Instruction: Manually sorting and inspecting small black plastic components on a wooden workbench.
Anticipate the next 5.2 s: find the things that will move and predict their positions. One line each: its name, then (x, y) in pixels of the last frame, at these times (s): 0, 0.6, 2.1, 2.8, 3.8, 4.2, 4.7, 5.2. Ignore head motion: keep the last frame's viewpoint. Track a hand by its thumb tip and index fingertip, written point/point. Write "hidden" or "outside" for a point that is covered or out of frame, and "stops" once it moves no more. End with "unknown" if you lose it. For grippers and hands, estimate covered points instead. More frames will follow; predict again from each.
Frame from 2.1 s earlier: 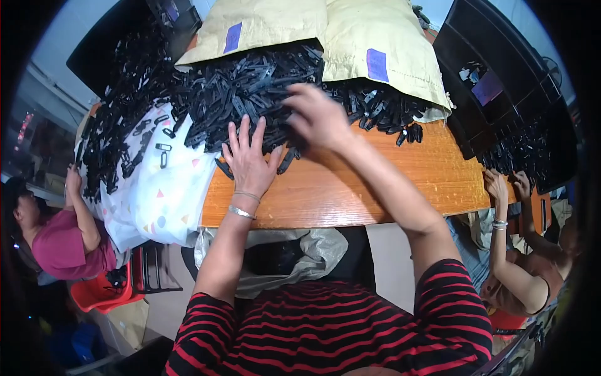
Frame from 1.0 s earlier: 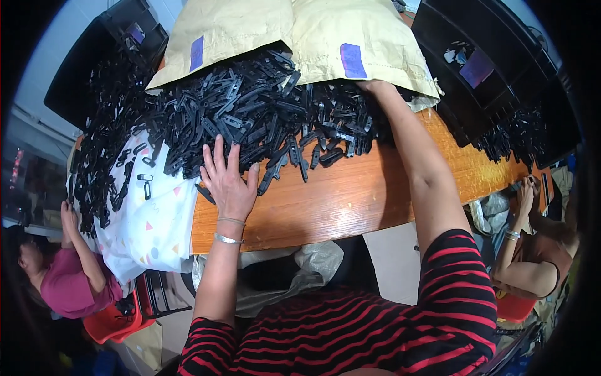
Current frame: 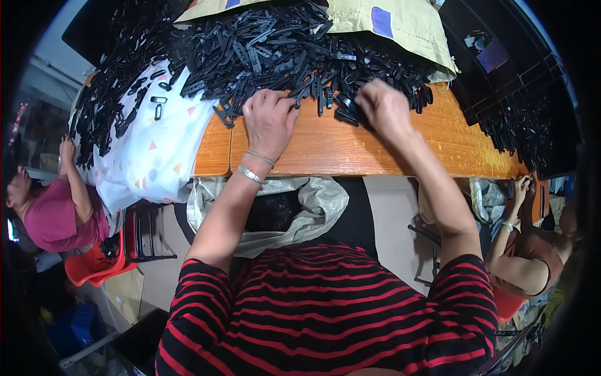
black plastic clip lever: (299, 97) (290, 108) (288, 132) (296, 132) (285, 192) hidden hidden hidden
black plastic clip base: (346, 117) (338, 126) (291, 140) (299, 137) (287, 195) hidden hidden hidden
black plastic clip lever: hidden hidden hidden hidden (304, 103) (305, 104) (309, 126) (313, 132)
left hand: (294, 110)/(293, 99) (288, 116)/(286, 107) (287, 123)/(287, 125) (287, 133)/(280, 132) (278, 156)/(269, 155) (299, 110)/(292, 105) (307, 131)/(300, 124) (305, 130)/(298, 128)
right hand: (360, 97)/(363, 94) (340, 120)/(344, 113) (302, 130)/(300, 123) (302, 127)/(308, 132) (324, 140)/(330, 132) (318, 137)/(319, 125) (321, 122)/(324, 124) (320, 125)/(325, 129)

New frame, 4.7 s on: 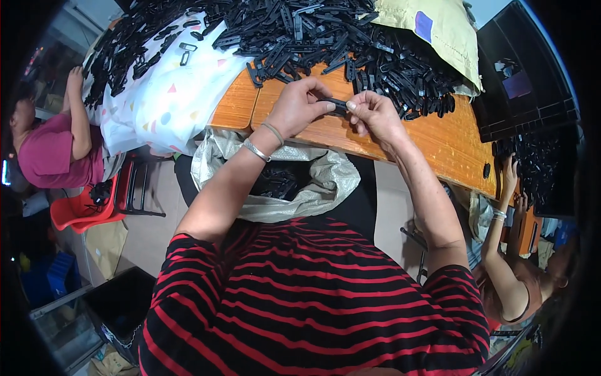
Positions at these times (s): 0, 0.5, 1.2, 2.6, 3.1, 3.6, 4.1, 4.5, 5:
black plastic clip lever: hidden hidden hidden (288, 77) (298, 92) (315, 93) (308, 104) (310, 107) (302, 108)
black plastic clip base: hidden hidden hidden hidden (348, 89) (334, 98) (336, 99) (321, 110) (318, 109)
left hand: (332, 107)/(327, 99) (329, 106)/(322, 103) (330, 106)/(324, 105) (279, 81)/(284, 71) (293, 93)/(293, 86) (316, 106)/(309, 90) (319, 115)/(307, 99) (321, 119)/(317, 99) (309, 116)/(310, 101)
right hand: (347, 101)/(349, 105) (344, 105)/(348, 110) (348, 107)/(352, 112) (364, 87)/(368, 78) (358, 90)/(362, 84) (340, 107)/(340, 94) (328, 110)/(328, 91) (323, 111)/(324, 108) (323, 117)/(321, 106)

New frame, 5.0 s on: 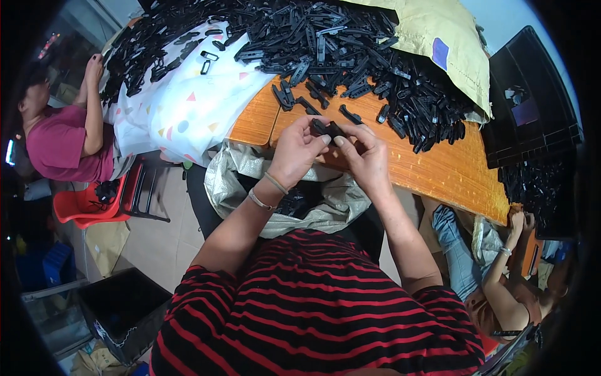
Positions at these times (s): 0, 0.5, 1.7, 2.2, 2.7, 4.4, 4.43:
black plastic clip lever: (350, 115) (350, 115) (350, 115) (352, 132) (354, 131) (326, 113) (325, 114)
black plastic clip base: hidden hidden hidden (369, 112) (368, 115) (334, 120) (332, 121)
left hand: (327, 136)/(328, 121) (327, 136)/(324, 114) (303, 166)/(302, 153) (353, 123)/(353, 119) (344, 126)/(344, 122) (337, 125)/(330, 92) (337, 126)/(330, 92)
right hand: (340, 138)/(339, 128) (331, 139)/(332, 125) (379, 130)/(379, 122) (377, 124)/(374, 114) (374, 119)/(376, 112) (339, 131)/(345, 121) (338, 132)/(344, 122)

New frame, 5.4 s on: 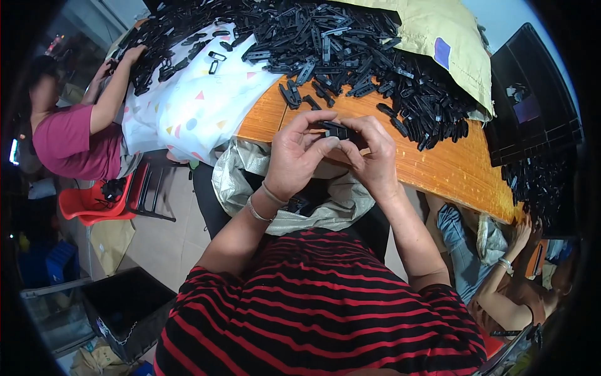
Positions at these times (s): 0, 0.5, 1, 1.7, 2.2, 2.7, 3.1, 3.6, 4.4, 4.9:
black plastic clip lever: (329, 128) (327, 133) (316, 120) (299, 142) (314, 121) (309, 125) (312, 124) hidden hidden hidden
black plastic clip base: (340, 133) (340, 136) (330, 123) (352, 126) (330, 127) (319, 130) (322, 128) hidden hidden hidden
black plastic clip lever: (311, 102) (311, 102) (311, 102) (311, 102) (311, 102) (311, 102) (311, 102) (311, 102) (325, 100) (321, 110)
black plastic clip base: hidden hidden hidden hidden hidden hidden hidden (384, 110) (359, 112) (335, 113)
left hand: (333, 137)/(333, 114) (329, 137)/(327, 116) (320, 125)/(323, 113) (300, 130)/(302, 124) (318, 126)/(319, 113) (317, 129)/(313, 105) (317, 133)/(313, 107) (294, 158)/(296, 146) (320, 115)/(319, 107) (327, 121)/(325, 107)
right hand: (339, 140)/(345, 122) (334, 144)/(343, 127) (330, 134)/(333, 124) (352, 135)/(358, 127) (330, 136)/(335, 126) (317, 139)/(330, 119) (318, 135)/(328, 115) (391, 129)/(396, 120) (355, 117)/(363, 112) (336, 122)/(339, 111)

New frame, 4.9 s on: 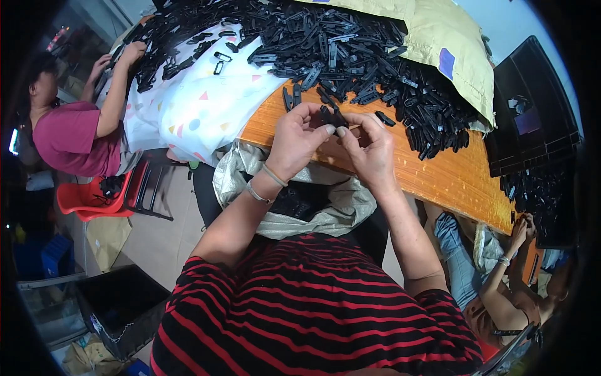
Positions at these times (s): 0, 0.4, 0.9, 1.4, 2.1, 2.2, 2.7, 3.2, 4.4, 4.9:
black plastic clip lever: (327, 117) (324, 116) (323, 128) (309, 131) hidden hidden hidden hidden hidden hidden
black plastic clip base: (340, 120) (335, 123) (330, 131) (315, 136) hidden hidden hidden hidden hidden hidden
black plastic clip lever: (287, 99) (287, 99) (287, 99) (287, 99) (288, 101) (287, 97) (301, 112) (311, 121) (306, 128) (290, 149)
black plastic clip base: (385, 118) (385, 118) (385, 118) (385, 118) (379, 117) (380, 118) (335, 128) (328, 122) (315, 132) (294, 153)
left hand: (331, 127)/(329, 114) (332, 128)/(330, 110) (332, 141)/(332, 125) (316, 139)/(316, 133) (293, 106)/(284, 98) (293, 99)/(281, 97) (297, 123)/(290, 121) (316, 129)/(316, 115) (318, 135)/(315, 118) (292, 152)/(296, 149)
right hand: (341, 129)/(343, 119) (339, 132)/(340, 120) (328, 142)/(338, 121) (313, 150)/(325, 135) (371, 120)/(386, 116) (373, 123)/(388, 116) (332, 134)/(335, 129) (331, 129)/(330, 111) (317, 140)/(325, 119) (315, 168)/(319, 147)

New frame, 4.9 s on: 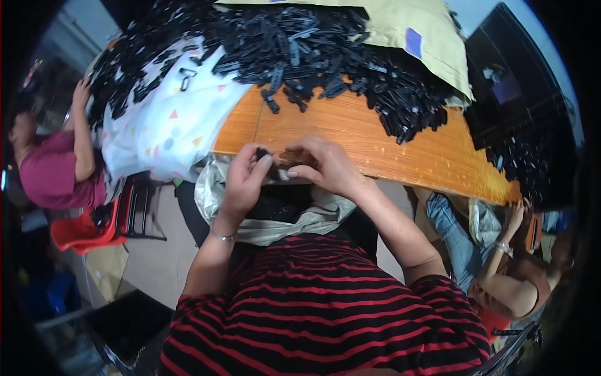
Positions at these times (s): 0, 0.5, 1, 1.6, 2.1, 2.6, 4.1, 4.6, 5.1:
black plastic clip lever: (270, 102) (270, 102) (270, 105) (268, 117) (264, 121) (270, 123) (260, 155) hidden hidden
black plastic clip base: hidden (384, 119) (317, 124) (292, 116) (284, 120) (291, 122) (263, 159) hidden hidden
black plastic clip base: hidden hidden hidden hidden hidden hidden hidden (369, 112) (337, 127)
left hand: (268, 157)/(271, 153) (264, 117)/(265, 110) (265, 99)/(267, 92) (282, 124)/(280, 106) (281, 127)/(274, 102) (280, 129)/(277, 104) (271, 156)/(269, 152) (289, 100)/(290, 93) (292, 113)/(289, 105)
right hand: (292, 169)/(294, 147) (381, 125)/(388, 119) (323, 125)/(327, 121) (295, 123)/(296, 108) (291, 125)/(291, 112) (289, 130)/(294, 115) (311, 157)/(313, 139) (367, 119)/(375, 110) (350, 125)/(340, 113)

